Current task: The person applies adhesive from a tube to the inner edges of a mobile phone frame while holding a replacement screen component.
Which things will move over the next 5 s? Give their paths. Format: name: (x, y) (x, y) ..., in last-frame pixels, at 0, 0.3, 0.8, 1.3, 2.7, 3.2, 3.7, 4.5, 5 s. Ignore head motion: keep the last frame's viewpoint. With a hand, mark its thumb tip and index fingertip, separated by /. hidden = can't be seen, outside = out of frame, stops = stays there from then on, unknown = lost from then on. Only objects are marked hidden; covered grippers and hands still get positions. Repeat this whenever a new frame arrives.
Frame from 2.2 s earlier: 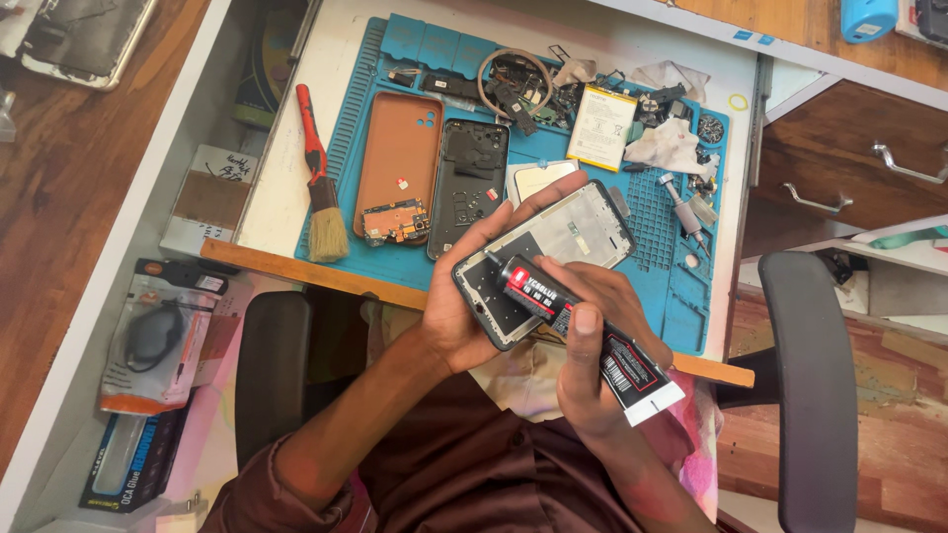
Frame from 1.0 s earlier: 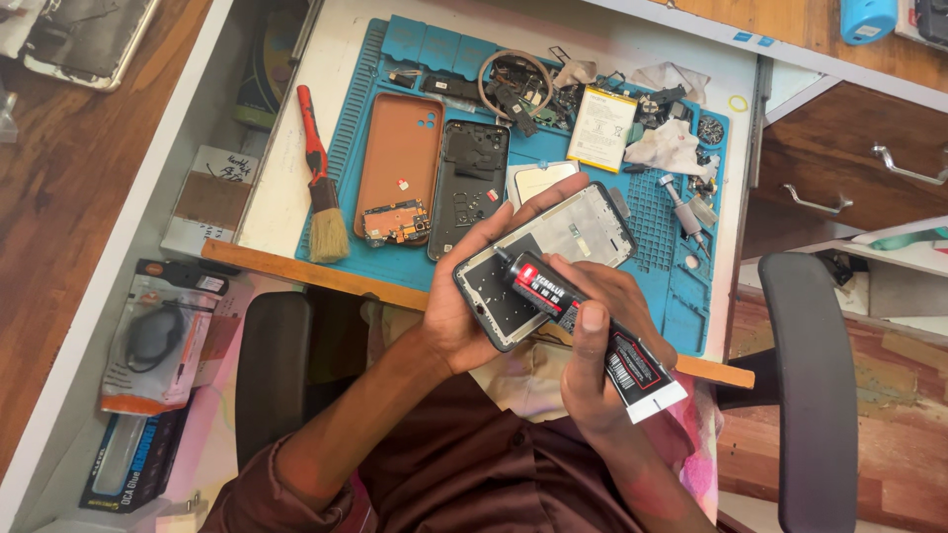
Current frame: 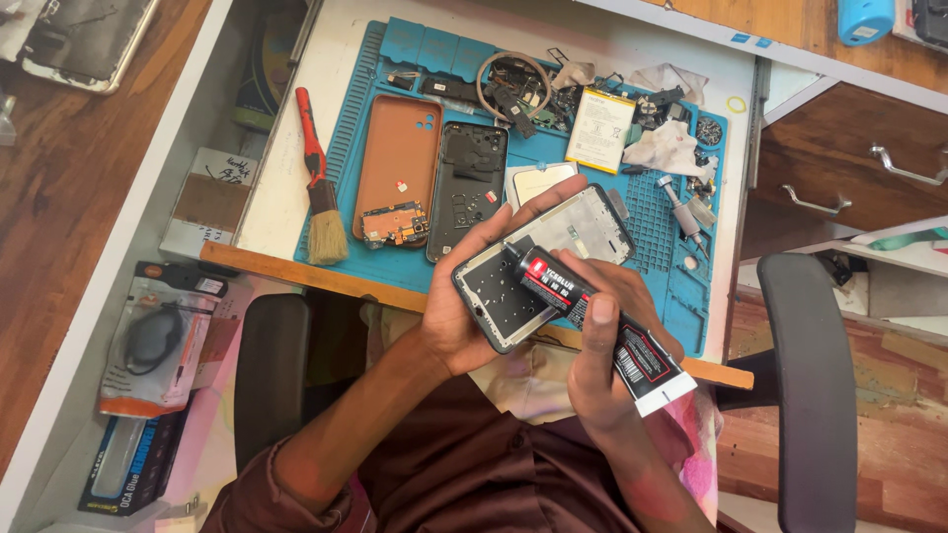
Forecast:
black and red adhesive tube: (604, 326) (606, 324) (608, 323) (605, 323) (607, 324) (620, 314) (627, 309) stops
right hand: (602, 292)/(573, 255) (606, 291)/(575, 255) (607, 293)/(580, 256) (604, 289)/(575, 255) (602, 292)/(576, 255) (621, 282)/(594, 247) (629, 278)/(597, 245) (628, 275)/(599, 239) (631, 275)/(605, 240)

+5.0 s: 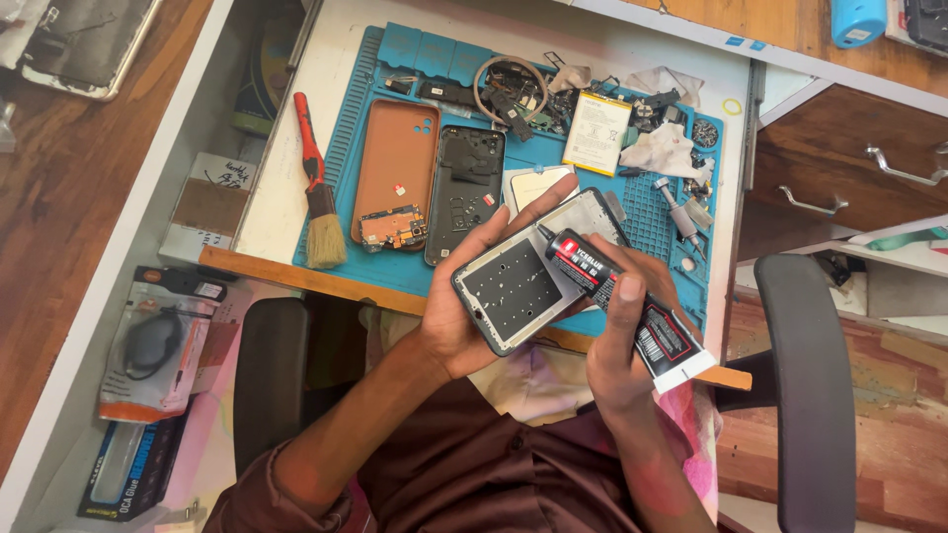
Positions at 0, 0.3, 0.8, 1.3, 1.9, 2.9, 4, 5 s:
black and red adhesive tube: (628, 306) (627, 306) (632, 304) (636, 301) (644, 300) (646, 295) (661, 290) (655, 292)
right hand: (630, 276)/(604, 241) (629, 277)/(602, 242) (633, 274)/(609, 240) (639, 272)/(615, 239) (647, 270)/(621, 234) (650, 267)/(622, 234) (666, 260)/(638, 226) (656, 263)/(633, 230)

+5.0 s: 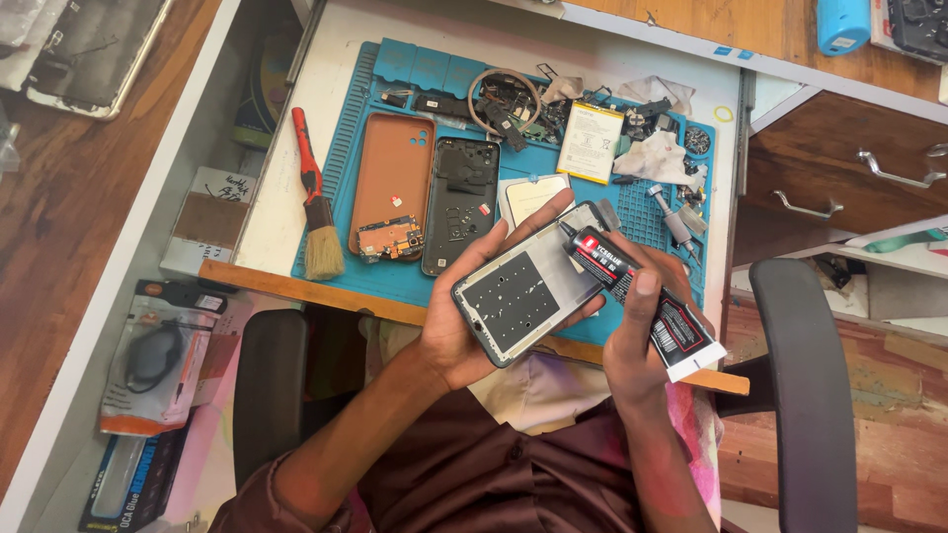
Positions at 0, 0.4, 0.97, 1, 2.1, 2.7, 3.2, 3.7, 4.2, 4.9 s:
black and red adhesive tube: (644, 299) (658, 294) (657, 293) (659, 291) (662, 292) (663, 292) (667, 290) stops
left hand: (498, 218)/(570, 192) (500, 220)/(572, 194) (500, 220)/(572, 194) (500, 220)/(572, 194) (503, 222)/(574, 196) (504, 222)/(575, 197) (505, 223)/(574, 196) (507, 222)/(578, 196) (508, 223)/(578, 199) (515, 231)/(574, 197)
right hand: (644, 271)/(622, 238) (658, 263)/(635, 233) (658, 263)/(634, 233) (660, 260)/(635, 233) (666, 265)/(641, 235) (670, 265)/(643, 233) (675, 263)/(648, 232) (674, 262)/(649, 231) (679, 263)/(656, 232) (678, 266)/(656, 236)

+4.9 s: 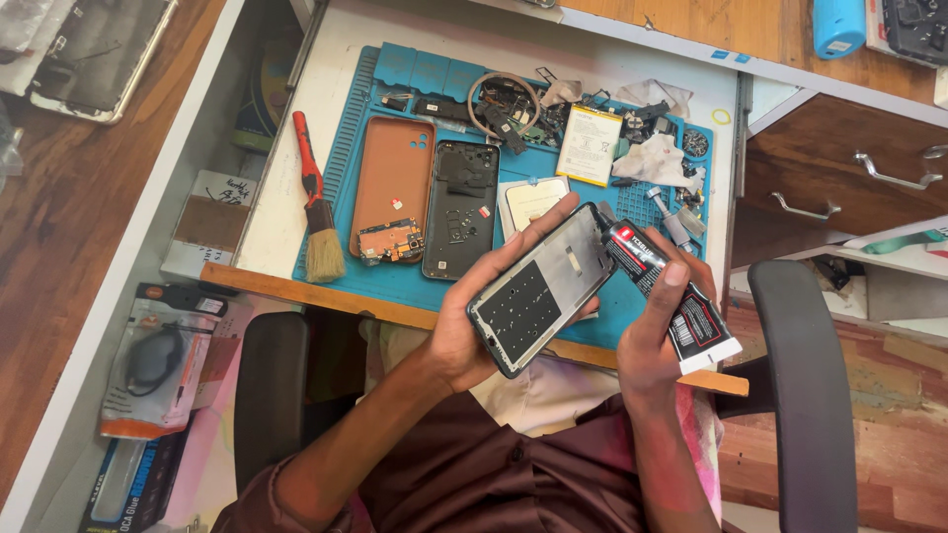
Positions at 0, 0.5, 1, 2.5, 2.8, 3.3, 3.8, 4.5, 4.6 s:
black and silver phone frame: (544, 290) (545, 293) (548, 300) (536, 311) stops
black and red adhesive tube: (670, 293) (667, 294) (722, 311) (611, 312) (611, 311) (613, 308) (624, 312) stops
left hand: (514, 234)/(573, 200) (517, 248)/(572, 203) (568, 324)/(551, 189) (480, 232)/(551, 200) stops
right hand: (676, 268)/(654, 239) (674, 268)/(651, 237) (761, 301)/(722, 253) (613, 288)/(592, 241) (614, 287)/(592, 241) (616, 284)/(596, 241) (625, 283)/(602, 244) stops

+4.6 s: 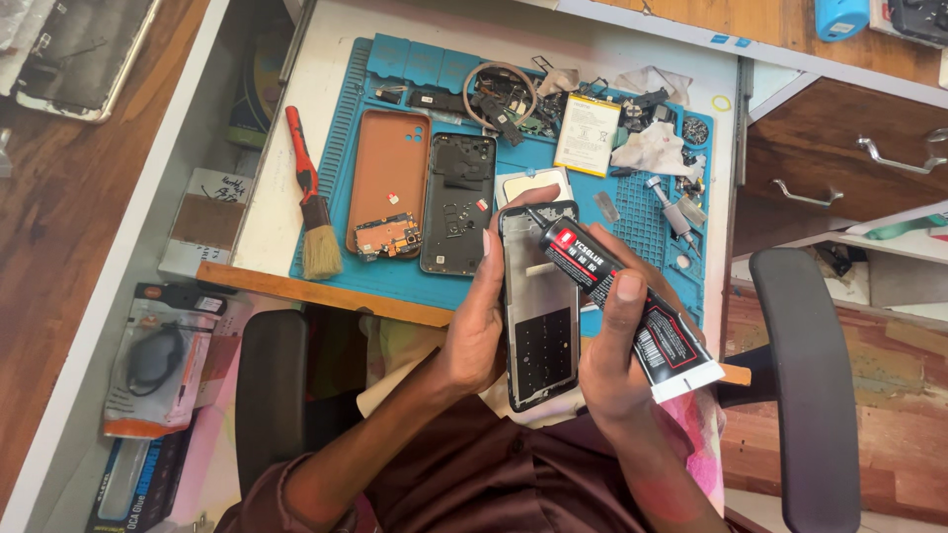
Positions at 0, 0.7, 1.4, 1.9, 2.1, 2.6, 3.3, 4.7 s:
black and red adhesive tube: (630, 303) (638, 299) (644, 298) (645, 297) (648, 296) (654, 295) stops
right hand: (628, 277)/(606, 235) (637, 271)/(608, 229) (646, 269)/(617, 230) (646, 271)/(618, 231) (651, 268)/(618, 222) (656, 264)/(626, 222) (662, 265)/(635, 225) (661, 266)/(633, 227)

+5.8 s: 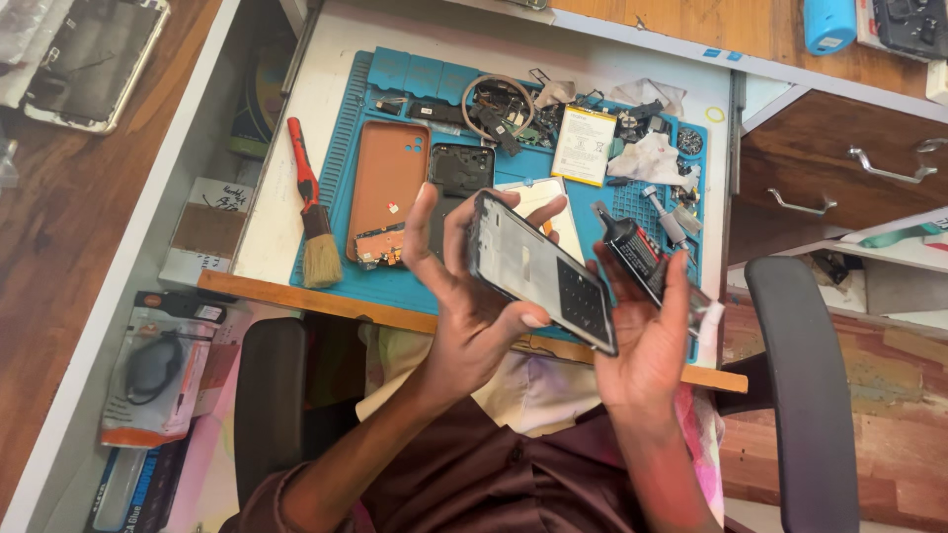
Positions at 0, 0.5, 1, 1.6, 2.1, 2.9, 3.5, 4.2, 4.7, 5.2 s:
black and silver phone frame: (542, 272) (599, 307) (547, 311) (528, 287) (531, 286) (532, 287) (531, 285) (529, 283) stops
black and red adhesive tube: (656, 274) (730, 237) (705, 263) (555, 371) (550, 365) (554, 367) (567, 358) (612, 337) (601, 343) (603, 341)
left hand: (553, 317)/(435, 183) (398, 247)/(560, 186) (518, 255)/(597, 225) (502, 234)/(562, 251) (501, 238)/(557, 251) (503, 240)/(559, 251) (501, 237)/(552, 248) (497, 234)/(550, 237) (495, 229)/(547, 229) (493, 229)/(544, 230)
right hand: (686, 258)/(634, 236) (772, 222)/(700, 201) (738, 234)/(687, 208) (535, 348)/(514, 307) (533, 338)/(515, 299) (535, 341)/(517, 304) (549, 327)/(531, 289) (616, 310)/(567, 280) (599, 318)/(555, 282) (601, 314)/(558, 279)

